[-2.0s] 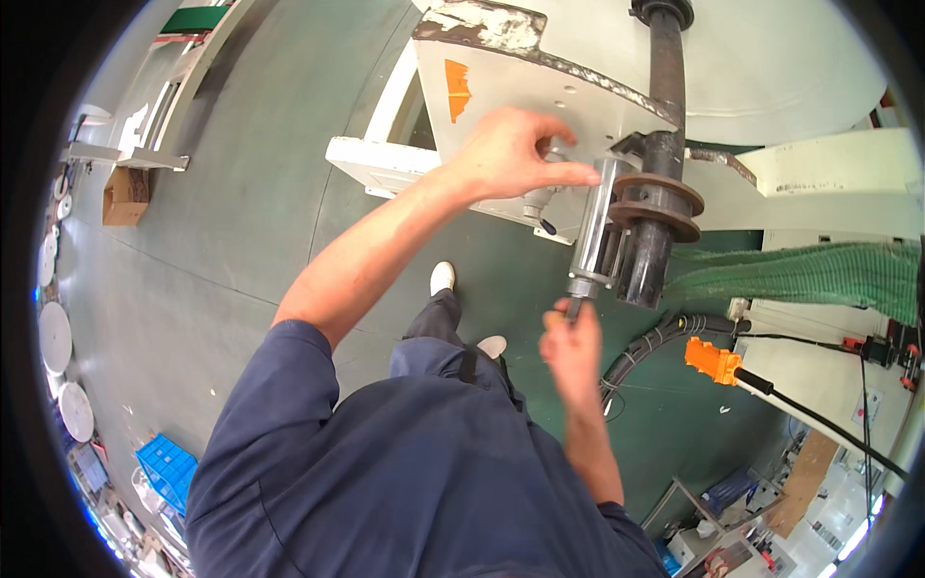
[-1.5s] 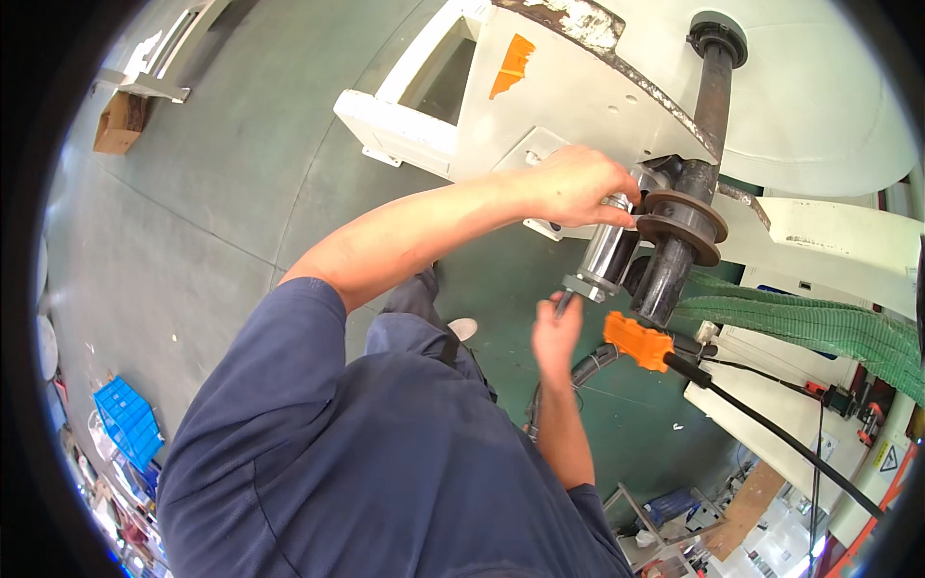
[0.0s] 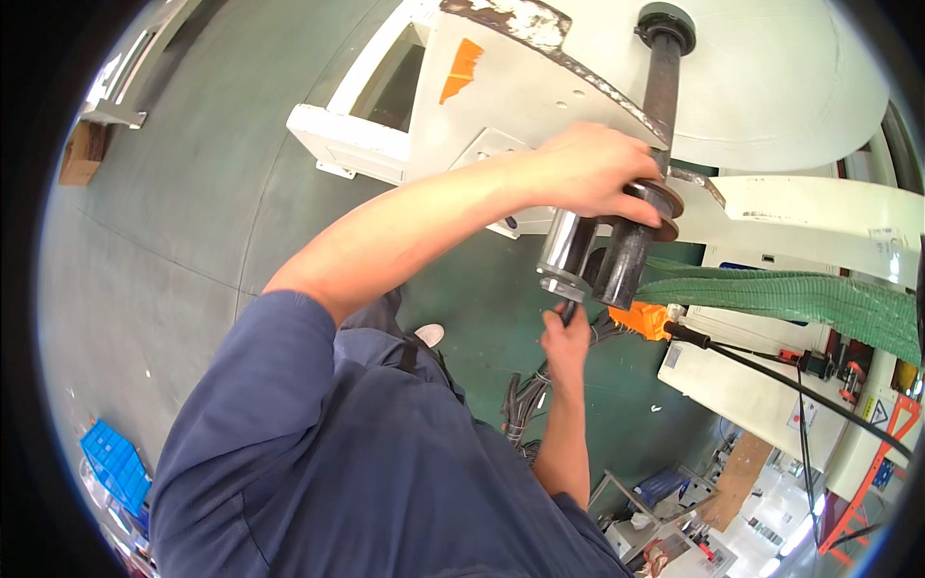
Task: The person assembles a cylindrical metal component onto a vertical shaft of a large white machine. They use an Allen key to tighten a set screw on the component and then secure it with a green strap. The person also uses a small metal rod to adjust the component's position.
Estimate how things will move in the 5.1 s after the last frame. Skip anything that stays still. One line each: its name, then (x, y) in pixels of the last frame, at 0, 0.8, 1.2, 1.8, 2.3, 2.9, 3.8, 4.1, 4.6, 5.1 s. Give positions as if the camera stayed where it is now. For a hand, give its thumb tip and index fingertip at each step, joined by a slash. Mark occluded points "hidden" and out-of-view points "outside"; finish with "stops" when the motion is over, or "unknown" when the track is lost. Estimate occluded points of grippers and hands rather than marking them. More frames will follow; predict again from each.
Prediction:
metal crank with black handle: (568, 302) (542, 295) (525, 287) (569, 304) (529, 285) (576, 302) (531, 297) (537, 305) stops
double-flanged steel collar: (650, 208) (641, 200) (645, 202) (642, 193) (646, 193) (647, 186) (646, 195) stops
left hand: (645, 227)/(643, 183) (600, 198)/(603, 151) (607, 210)/(615, 167) (609, 185)/(609, 144) (610, 198)/(616, 157) (642, 188)/(642, 147) (613, 165)/(607, 146) (619, 157)/(608, 155) (673, 181)/(675, 178) (658, 169)/(675, 183)
right hand: (547, 315)/(554, 311) (514, 310)/(522, 302) (511, 300)/(521, 293) (549, 313)/(557, 308) (513, 304)/(523, 291) (554, 317)/(562, 317) (510, 318)/(531, 303) (634, 256)/(638, 219) (715, 210)/(723, 184) (680, 202)/(671, 180)

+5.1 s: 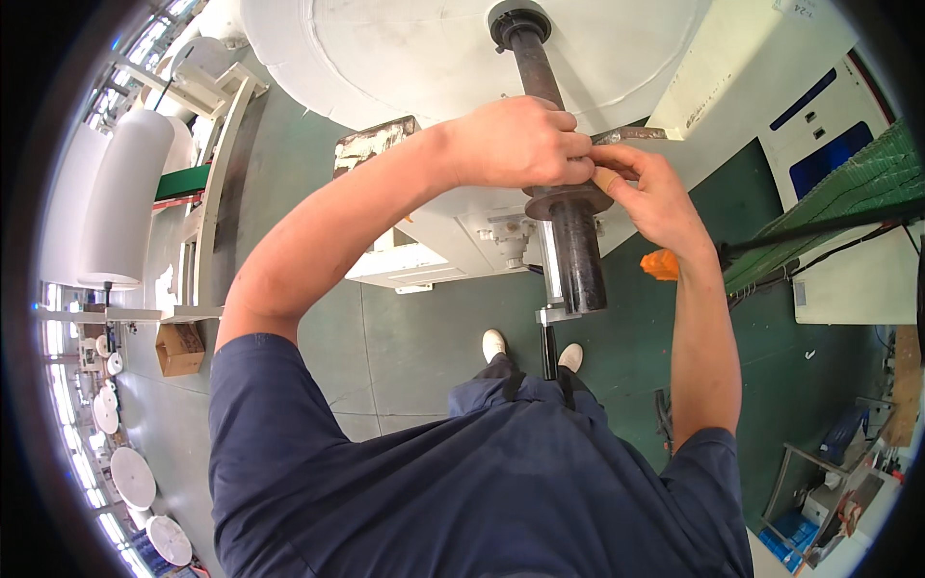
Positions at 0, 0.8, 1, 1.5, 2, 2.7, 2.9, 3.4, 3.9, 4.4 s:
silver Allen key: (587, 157) (570, 185) (565, 191) (643, 101) (544, 173) (549, 180) (550, 182) (554, 187) hidden hidden
left hand: (555, 165)/(577, 163) (517, 179)/(555, 160) (537, 248)/(566, 217) (608, 133)/(609, 122) (517, 181)/(519, 144) (624, 169)/(638, 158) (592, 158)/(607, 136) (519, 263)/(551, 206) (670, 239)/(707, 225) (583, 125)/(612, 102)
right hand: (599, 174)/(587, 159) (598, 186)/(587, 160) (605, 183)/(589, 158) (687, 190)/(675, 163) (689, 197)/(674, 174) (727, 220)/(714, 203) (724, 223)/(711, 208) (656, 222)/(642, 208) (681, 240)/(669, 226) (688, 241)/(675, 231)

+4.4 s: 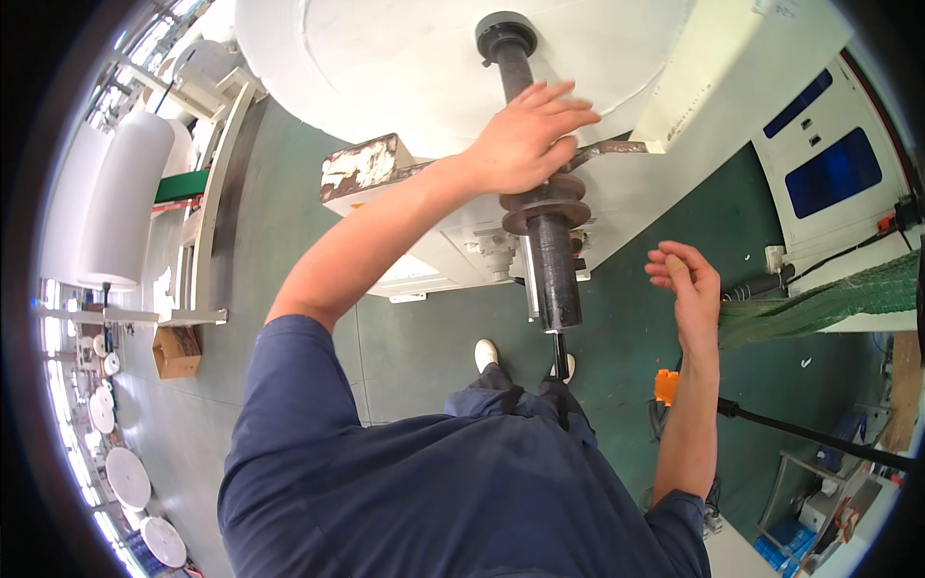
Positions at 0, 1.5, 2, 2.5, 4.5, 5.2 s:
double-flanged steel collar: (545, 207) (528, 205) (530, 201) (532, 203) (577, 191) (528, 221)
silver Allen key: hidden (590, 190) (578, 218) (562, 250) hidden (438, 185)
left hand: (565, 140)/(595, 117) (553, 220)/(535, 185) (556, 219)/(535, 184) (553, 220)/(534, 185) (544, 222)/(536, 192) (553, 218)/(550, 197)
right hand: (672, 256)/(660, 244) (599, 199)/(604, 175) (516, 131)/(546, 137) (553, 259)/(556, 200) (446, 227)/(437, 188) (435, 172)/(454, 139)

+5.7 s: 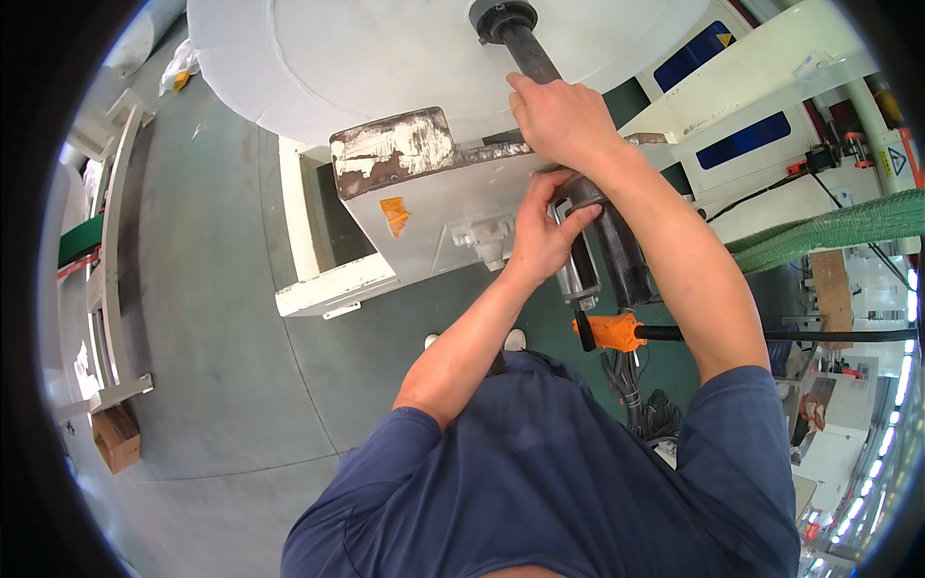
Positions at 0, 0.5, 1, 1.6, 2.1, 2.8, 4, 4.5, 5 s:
metal crank with black handle: (582, 322) (582, 322) (582, 322) (582, 322) (581, 312) (553, 319) (577, 305) (603, 304) (584, 308)
silver Allen key: hidden hidden hidden (577, 140) (593, 153) (558, 156) (462, 272) (451, 334) (482, 329)
left hand: (596, 211)/(576, 177) (595, 212)/(576, 176) (602, 211)/(582, 175) (561, 196)/(547, 157) (602, 92)/(571, 116) (535, 47)/(547, 74) (432, 255)/(488, 280) (459, 331)/(470, 341) (489, 328)/(497, 328)
right hand: (521, 100)/(527, 98) (541, 92)/(541, 86) (558, 92)/(554, 87) (575, 243)/(572, 216) (583, 329)/(591, 312) (544, 320)/(541, 312) (565, 326)/(570, 328) (597, 315)/(596, 308) (560, 331)/(566, 322)

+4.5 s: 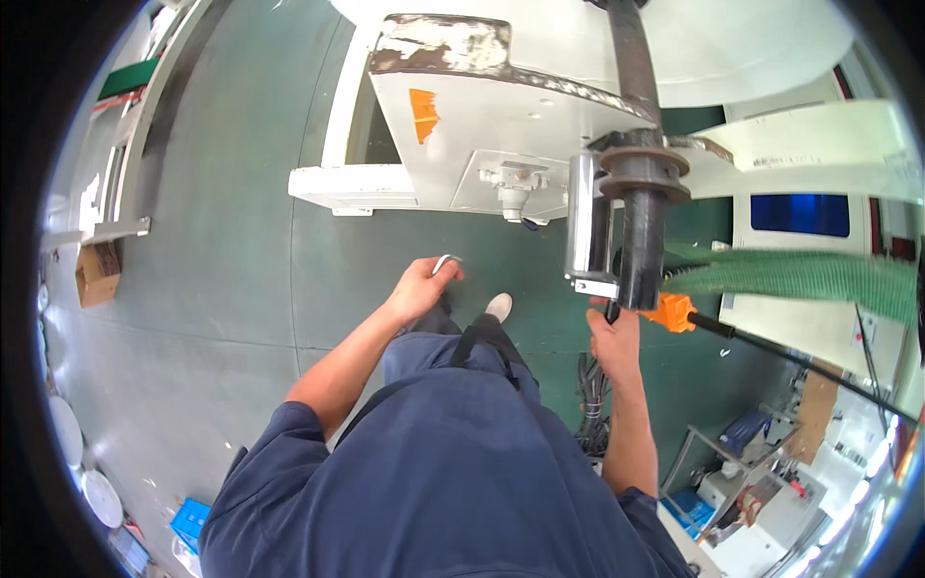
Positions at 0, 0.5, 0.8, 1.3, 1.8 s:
metal crank with black handle: (606, 299) (586, 297) (561, 298) (583, 314) (574, 307)
silver Allen key: (444, 263) (477, 272) (515, 285) (524, 300) (532, 314)
left hand: (453, 262)/(460, 277) (484, 274)/(492, 278) (526, 291)/(545, 296) (568, 315)/(581, 310) (557, 324)/(550, 327)
right hand: (595, 307)/(597, 301) (551, 308)/(561, 302) (525, 314)/(534, 313) (555, 318)/(558, 315) (540, 319)/(552, 318)

